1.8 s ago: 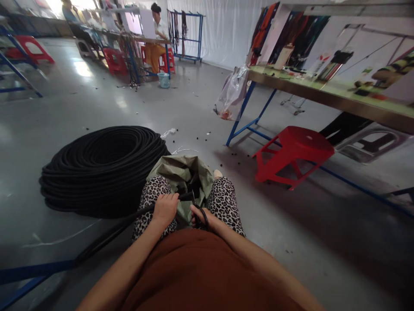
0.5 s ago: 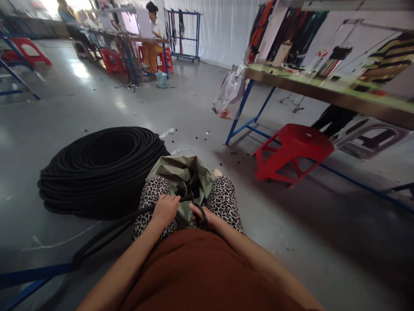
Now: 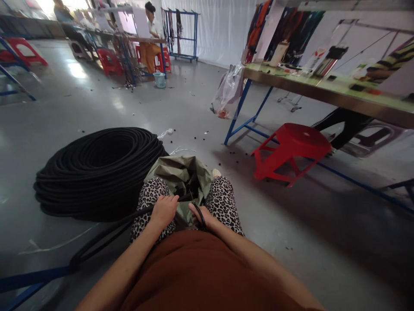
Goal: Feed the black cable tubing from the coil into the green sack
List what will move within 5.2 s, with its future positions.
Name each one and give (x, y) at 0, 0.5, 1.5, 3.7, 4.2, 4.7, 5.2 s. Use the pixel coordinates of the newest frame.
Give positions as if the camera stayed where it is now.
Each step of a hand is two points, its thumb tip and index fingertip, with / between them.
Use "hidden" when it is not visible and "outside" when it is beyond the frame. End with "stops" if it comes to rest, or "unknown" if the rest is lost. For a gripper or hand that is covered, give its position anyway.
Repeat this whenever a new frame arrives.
right hand: (188, 203)/(192, 214) (188, 206)/(193, 218) (189, 212)/(195, 221) (188, 207)/(191, 218) (188, 208)/(192, 222) (187, 210)/(194, 223) (187, 206)/(192, 217)

